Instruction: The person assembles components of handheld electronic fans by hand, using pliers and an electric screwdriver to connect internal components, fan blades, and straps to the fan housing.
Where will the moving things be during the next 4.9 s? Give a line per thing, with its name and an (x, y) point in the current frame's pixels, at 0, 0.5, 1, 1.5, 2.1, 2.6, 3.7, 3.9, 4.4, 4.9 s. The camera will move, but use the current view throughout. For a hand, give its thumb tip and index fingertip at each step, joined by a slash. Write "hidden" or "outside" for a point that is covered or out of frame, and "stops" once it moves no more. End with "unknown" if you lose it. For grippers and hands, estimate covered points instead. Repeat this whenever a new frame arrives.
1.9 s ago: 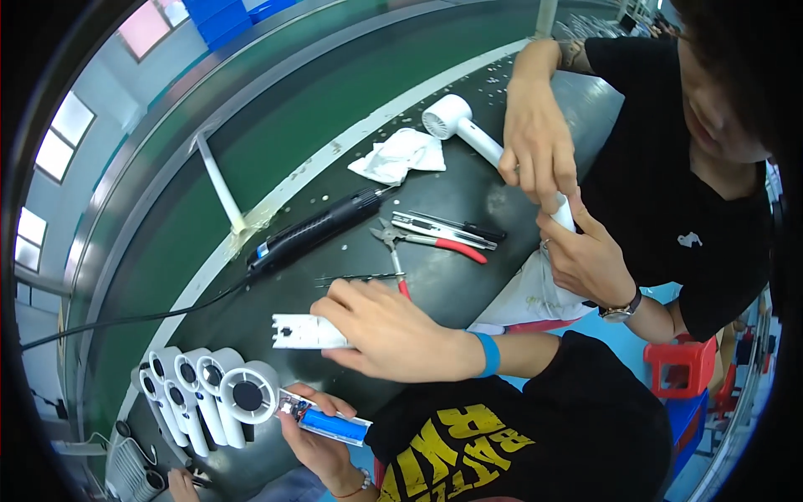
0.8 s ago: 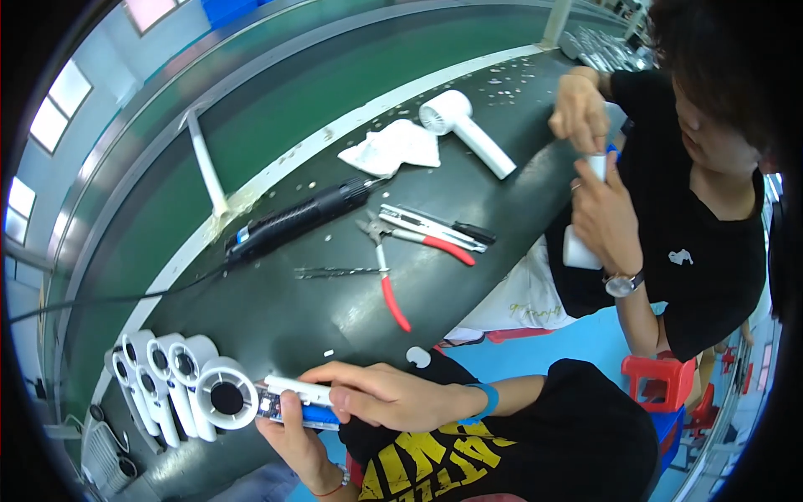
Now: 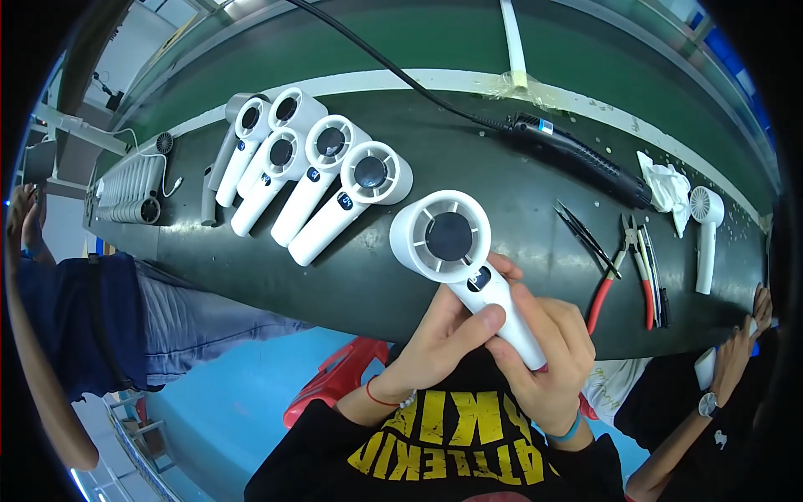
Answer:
white handheld fan with blue battery: (467, 269) (458, 274) (426, 296) (440, 320) (454, 402) (463, 398) (421, 412) (422, 414) (400, 423) (472, 394)
white fan handle cover: (502, 314) (490, 311) (468, 330) (538, 255) (538, 249) stops
left hand: (494, 310)/(505, 264) (482, 286)/(502, 273) (454, 319)/(472, 290) (446, 327)/(465, 348) (425, 395)/(440, 324) (487, 438)/(478, 337) (439, 420)/(430, 362) (429, 423)/(433, 359) (379, 426)/(427, 361) (469, 418)/(458, 316)
right hand: (495, 342)/(519, 292) (479, 335)/(503, 289) (462, 359)/(492, 317) (543, 285)/(561, 246) (473, 420)/(476, 356) (485, 422)/(494, 371) (453, 418)/(434, 370) (450, 420)/(429, 370) (543, 300)/(537, 285) (487, 405)/(488, 382)

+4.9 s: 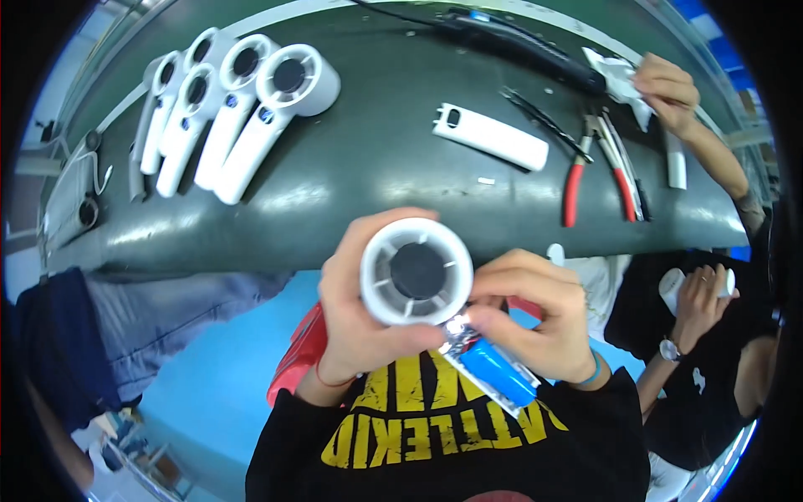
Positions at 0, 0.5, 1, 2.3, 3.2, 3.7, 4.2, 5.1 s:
white handheld fan with blue battery: (445, 314) (409, 339) (430, 336) (452, 300) (454, 291) (450, 290) (449, 296) (453, 304)
left hand: (449, 342)/(407, 224) (352, 338)/(393, 234) (402, 341)/(416, 234) (466, 326)/(455, 210) (465, 324)/(445, 201) (460, 320)/(447, 206) (460, 315)/(442, 205) (459, 331)/(443, 214)
right hand: (467, 326)/(462, 295) (605, 282)/(616, 258) (565, 294)/(574, 273) (466, 310)/(469, 295) (462, 301)/(462, 293) (456, 315)/(460, 297) (458, 313)/(467, 303) (464, 320)/(468, 305)

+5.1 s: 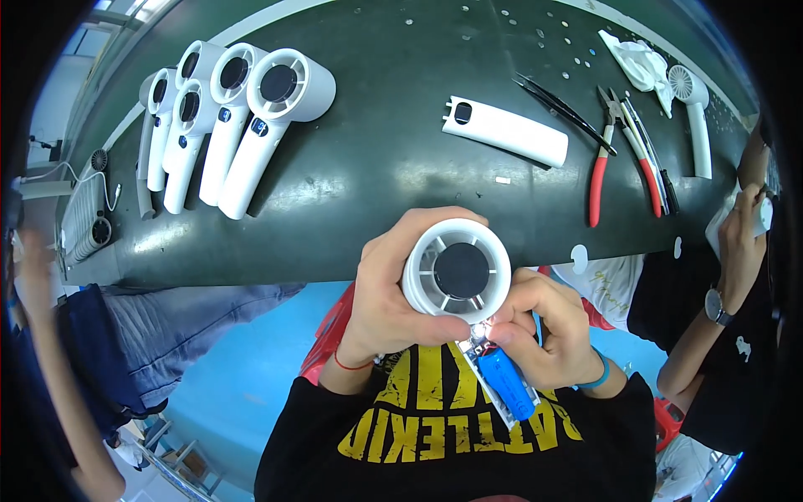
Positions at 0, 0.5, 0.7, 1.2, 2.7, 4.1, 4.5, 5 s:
white handheld fan with blue battery: (473, 316) (472, 334) (431, 355) (388, 319) (412, 308) (427, 341) (436, 341) (421, 347)
left hand: (476, 354)/(462, 215) (481, 366)/(462, 232) (421, 350)/(434, 254) (327, 329)/(381, 213) (406, 292)/(387, 218) (394, 380)/(405, 242) (452, 348)/(394, 222) (402, 332)/(409, 236)
right hand: (486, 329)/(490, 314) (480, 357)/(491, 341) (503, 331)/(508, 299) (534, 156)/(533, 109) (442, 306)/(437, 293) (438, 347)/(422, 278) (450, 348)/(423, 294) (440, 351)/(409, 285)

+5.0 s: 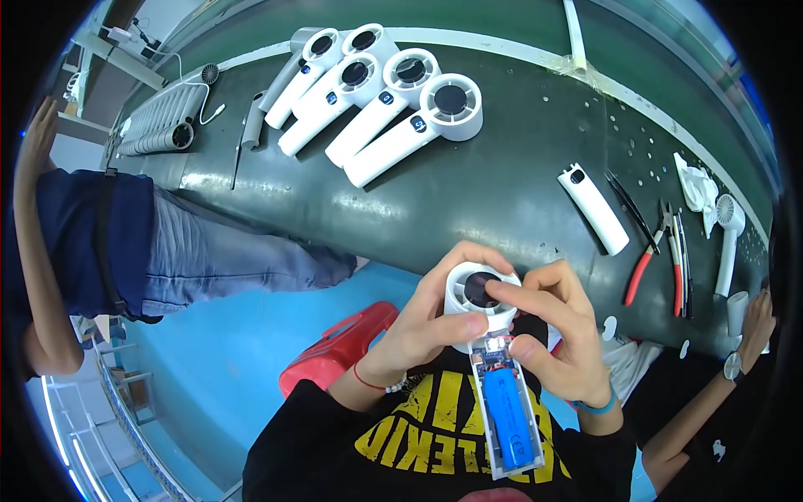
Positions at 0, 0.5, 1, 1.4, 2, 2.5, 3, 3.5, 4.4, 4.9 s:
white handheld fan with blue battery: (491, 345) (500, 338) (488, 355) (485, 351) (475, 284) (485, 278) (485, 263) (461, 234) (472, 234) (470, 230)
left hand: (489, 324)/(506, 259) (500, 343)/(500, 267) (487, 369)/(481, 291) (485, 373)/(482, 289) (472, 320)/(436, 225) (482, 313)/(449, 214) (496, 281)/(460, 184) (447, 243)/(417, 213) (461, 242)/(449, 239) (454, 234)/(438, 232)
right hand: (508, 351)/(499, 293) (514, 352)/(520, 347) (482, 379)/(504, 375) (489, 391)/(500, 339) (602, 249)/(604, 209) (599, 267)/(604, 231) (500, 292)/(504, 275) (474, 251)/(472, 241) (477, 234)/(489, 238) (483, 230)/(494, 228)

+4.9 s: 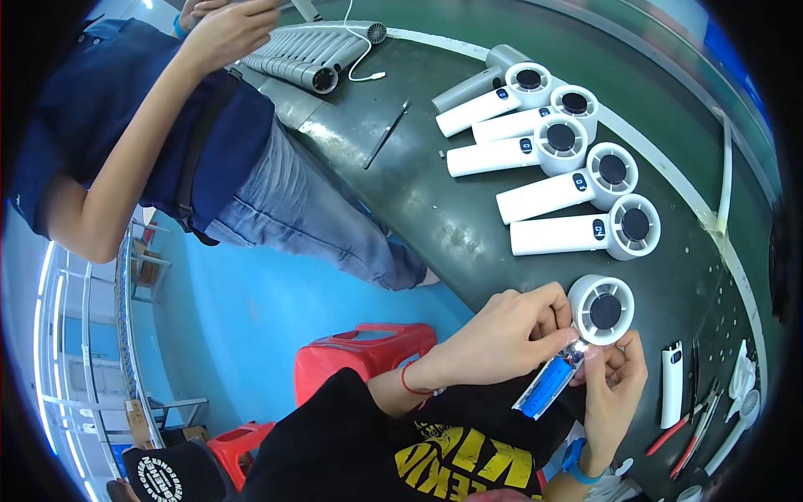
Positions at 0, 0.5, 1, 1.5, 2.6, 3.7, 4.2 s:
white handheld fan with blue battery: (582, 339) (569, 336) (579, 331) (579, 333) (581, 357) (575, 395) (571, 382)
white fan handle cover: (671, 384) (671, 384) (671, 384) (673, 383) (579, 401) (588, 444) (584, 424)
left hand: (570, 338)/(557, 327) (563, 337)/(546, 331) (562, 334)/(567, 338) (577, 365)/(583, 337) (579, 381)/(590, 350) (574, 445)/(583, 313) (567, 416)/(567, 303)
right hand: (591, 344)/(599, 346) (581, 342)/(589, 336) (585, 367)/(592, 342) (658, 401)/(684, 380) (549, 413)/(603, 382) (549, 456)/(583, 438) (568, 439)/(574, 425)

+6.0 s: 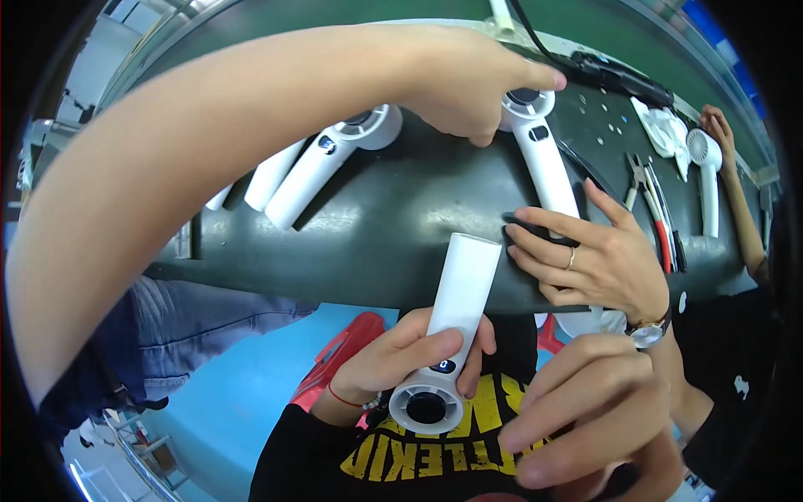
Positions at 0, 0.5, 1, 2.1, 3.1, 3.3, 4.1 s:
white handheld fan with blue battery: (447, 345) (447, 358) (446, 354) (400, 412) (384, 243) stops
white fan handle cover: (462, 307) (459, 321) (456, 319) (427, 375) (419, 227) stops
white handheld fan: (540, 144) (540, 144) (540, 144) (540, 144) (472, 152) (419, 204) (404, 272)
left hand: (443, 86)/(469, 95) outside (425, 484)/(448, 474) (432, 407)/(437, 410) (409, 238)/(366, 125) (425, 283)/(356, 184) (417, 322)/(299, 248)
right hand: (522, 377)/(507, 340) outside (550, 458)/(561, 443) (368, 336)/(296, 236) (491, 208)/(491, 157) (475, 134)/(486, 130) (428, 302)/(454, 244)

